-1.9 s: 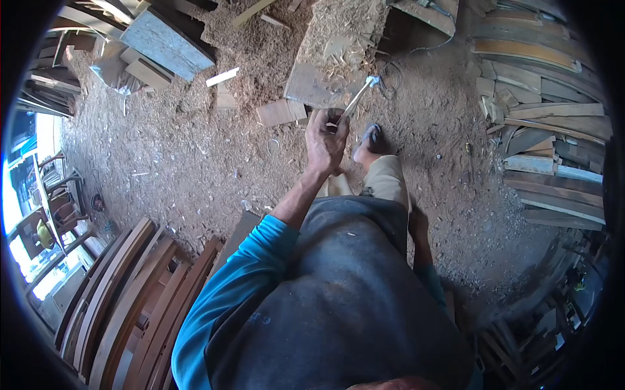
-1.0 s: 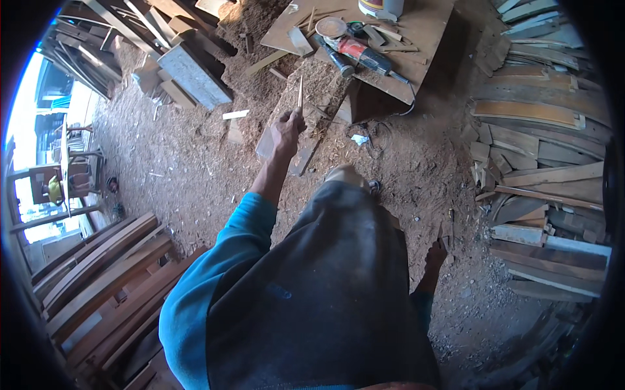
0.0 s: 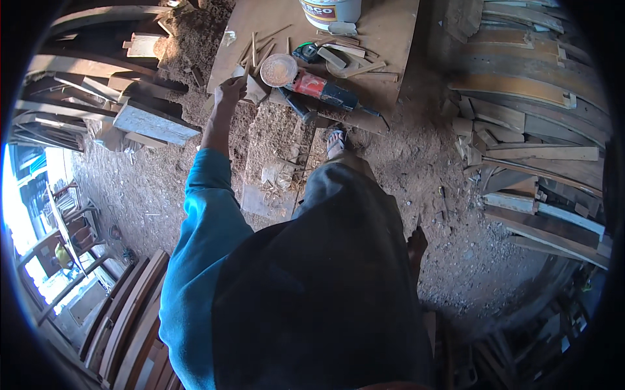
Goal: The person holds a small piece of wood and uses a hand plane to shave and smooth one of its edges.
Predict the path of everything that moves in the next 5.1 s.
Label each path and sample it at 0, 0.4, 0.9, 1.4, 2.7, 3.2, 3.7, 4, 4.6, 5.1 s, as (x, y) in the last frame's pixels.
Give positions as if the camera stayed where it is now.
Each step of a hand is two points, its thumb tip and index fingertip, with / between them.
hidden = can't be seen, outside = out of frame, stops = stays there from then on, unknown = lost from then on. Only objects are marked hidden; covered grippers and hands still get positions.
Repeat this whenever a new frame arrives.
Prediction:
thin whittled wooden peg: (246, 71) (269, 46) (269, 46) (269, 46) hidden hidden hidden hidden hidden hidden
small pale wooden strip: (365, 69) (365, 69) (367, 68) (379, 44) (250, 244) (251, 279) (274, 279) (286, 246) (290, 210) (292, 204)
wide-bladed carving knife: (419, 221) (414, 228) (407, 236) hidden (292, 228) (315, 247) (351, 255) (355, 249) (305, 213) (309, 216)
left hand: (242, 77)/(245, 80) (343, 55)/(342, 52) (381, 57)/(383, 54) (356, 19)/(366, 23) (264, 245)/(271, 241) (266, 279)/(265, 270) (286, 279)/(286, 272) (293, 249)/(298, 245) (306, 212)/(305, 202) (301, 216)/(299, 199)
right hand: (415, 232)/(416, 225) (408, 235)/(410, 230) (404, 244)/(406, 240) (438, 206)/(431, 214) (302, 248)/(305, 250) (327, 262)/(321, 253) (360, 270)/(355, 260) (361, 265)/(360, 251) (314, 228)/(311, 213) (316, 233)/(315, 218)

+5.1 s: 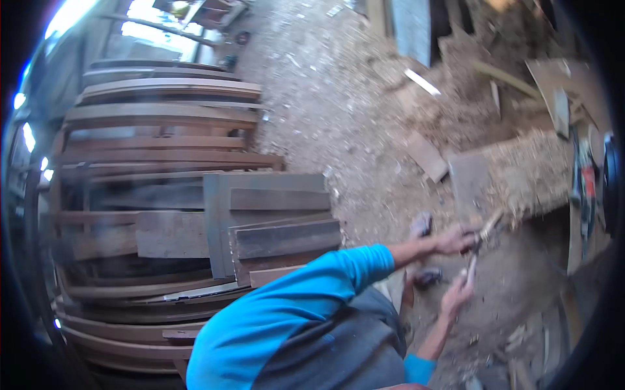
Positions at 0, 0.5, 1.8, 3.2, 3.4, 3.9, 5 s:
wide-bladed carving knife: (476, 249) (478, 240) (480, 236) (474, 240) (478, 235) (495, 216) (475, 236)
left hand: (476, 242)/(488, 226) (473, 237)/(481, 223) (471, 240)/(477, 224) (470, 234)/(476, 227) (469, 237)/(475, 231) (472, 234)/(479, 219) (470, 236)/(474, 234)
right hand: (464, 270)/(473, 257) (466, 265)/(475, 249) (474, 258)/(481, 244) (463, 262)/(474, 248) (465, 259)/(475, 245) (485, 236)/(491, 226) (462, 259)/(471, 246)

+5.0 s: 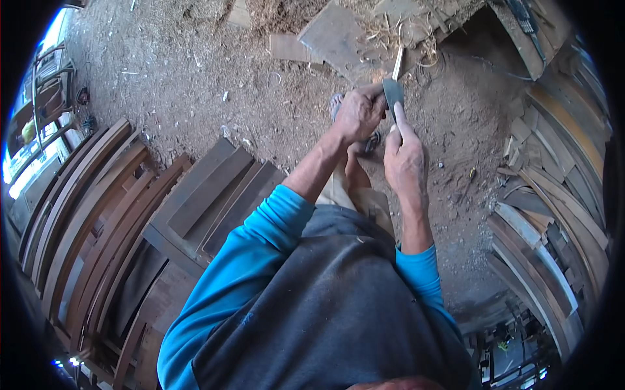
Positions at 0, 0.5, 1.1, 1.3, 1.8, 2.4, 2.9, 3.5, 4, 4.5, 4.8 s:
small pale wooden strip: (397, 64) (395, 72) (393, 60) (391, 71) (394, 52) (399, 65) (398, 66) (397, 66) (396, 69) (395, 72) (395, 65)
wide-bladed carving knife: (393, 95) (404, 61) (398, 75) (403, 67) (398, 70) (396, 93) (396, 95) (398, 82) (397, 79) (395, 84) (394, 87)
left hand: (387, 97)/(390, 91) (391, 96)/(389, 79) (386, 91)/(389, 80) (389, 96)/(390, 83) (388, 97)/(385, 80) (393, 102)/(393, 89) (393, 101)/(392, 86) (395, 101)/(393, 78) (394, 101)/(393, 81) (393, 98)/(396, 82) (387, 95)/(389, 88)
right hand: (394, 130)/(396, 108) (407, 87)/(408, 70) (400, 105)/(402, 86) (406, 100)/(407, 81) (400, 104)/(403, 86) (395, 124)/(400, 104) (393, 124)/(400, 104) (390, 110)/(401, 91) (390, 106)/(399, 89) (403, 78)/(406, 68) (399, 115)/(407, 97)

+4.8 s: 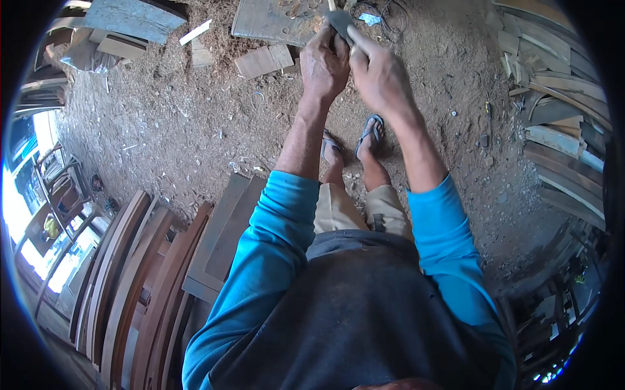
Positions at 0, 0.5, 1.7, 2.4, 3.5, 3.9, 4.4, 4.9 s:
wide-bladed carving knife: (341, 22) (342, 31) (344, 19) (346, 15) (342, 12) (347, 24) (344, 7) (343, 32)
right hand: (361, 45)/(362, 28) (357, 55)/(355, 39) (357, 42)/(356, 28) (360, 39)/(360, 23) (354, 37)/(352, 23) (362, 49)/(361, 34) (354, 26)/(355, 17) (358, 58)/(356, 43)

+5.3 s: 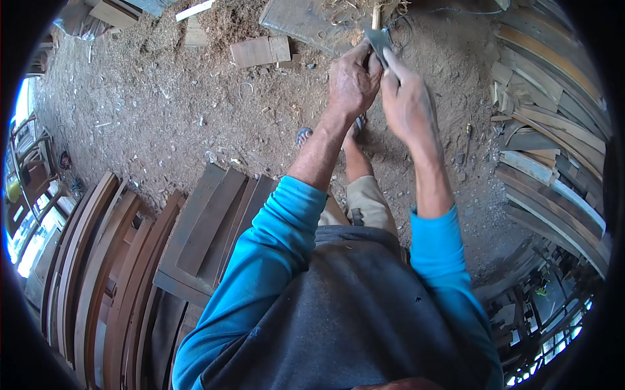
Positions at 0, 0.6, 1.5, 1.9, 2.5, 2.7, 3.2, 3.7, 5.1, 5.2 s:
small pale wooden strip: (376, 19) (377, 21) (378, 27) (379, 16) (376, 24) (375, 28) (376, 32) (373, 22) (377, 27) (377, 29)
wide-bladed carving knife: (379, 43) (382, 49) (381, 57) (383, 40) (389, 41) (379, 55) (386, 17) (379, 40) (387, 28) (389, 18)
left hand: (379, 59)/(372, 44) (377, 56)/(375, 46) (378, 59)/(371, 42) (377, 57)/(371, 40) (371, 53)/(368, 38) (371, 55)/(368, 43) (371, 53)/(372, 41) (368, 52)/(370, 41) (375, 56)/(372, 40) (375, 55)/(371, 40)
right hand: (390, 66)/(388, 54) (395, 78)/(393, 60) (392, 90)/(391, 71) (391, 69)/(389, 52) (402, 72)/(397, 53) (391, 89)/(388, 69) (396, 38)/(393, 23) (389, 71)/(386, 54) (396, 57)/(393, 41) (399, 42)/(395, 28)

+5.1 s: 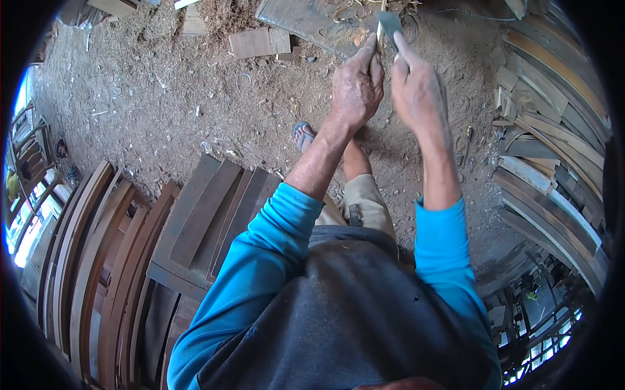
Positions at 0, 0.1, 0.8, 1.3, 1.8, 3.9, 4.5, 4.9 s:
small pale wooden strip: (381, 25) (381, 27) (383, 12) (386, 20) (386, 17) (383, 20) (380, 16) (380, 28)
wide-bladed carving knife: (392, 26) (394, 16) (388, 30) (389, 52) (386, 47) (384, 55) (383, 43) (394, 18)
left hand: (377, 57)/(375, 39) (378, 55)/(374, 38) (380, 57)/(374, 37) (382, 61)/(380, 55) (383, 59)/(379, 42) (380, 46)/(383, 57) (375, 44)/(382, 54) (375, 42)/(380, 62)
right hand: (400, 58)/(398, 41) (405, 43)/(400, 27) (399, 63)/(398, 45) (399, 84)/(399, 61) (394, 84)/(395, 59) (400, 93)/(396, 72) (395, 81)/(391, 61) (408, 43)/(403, 28)

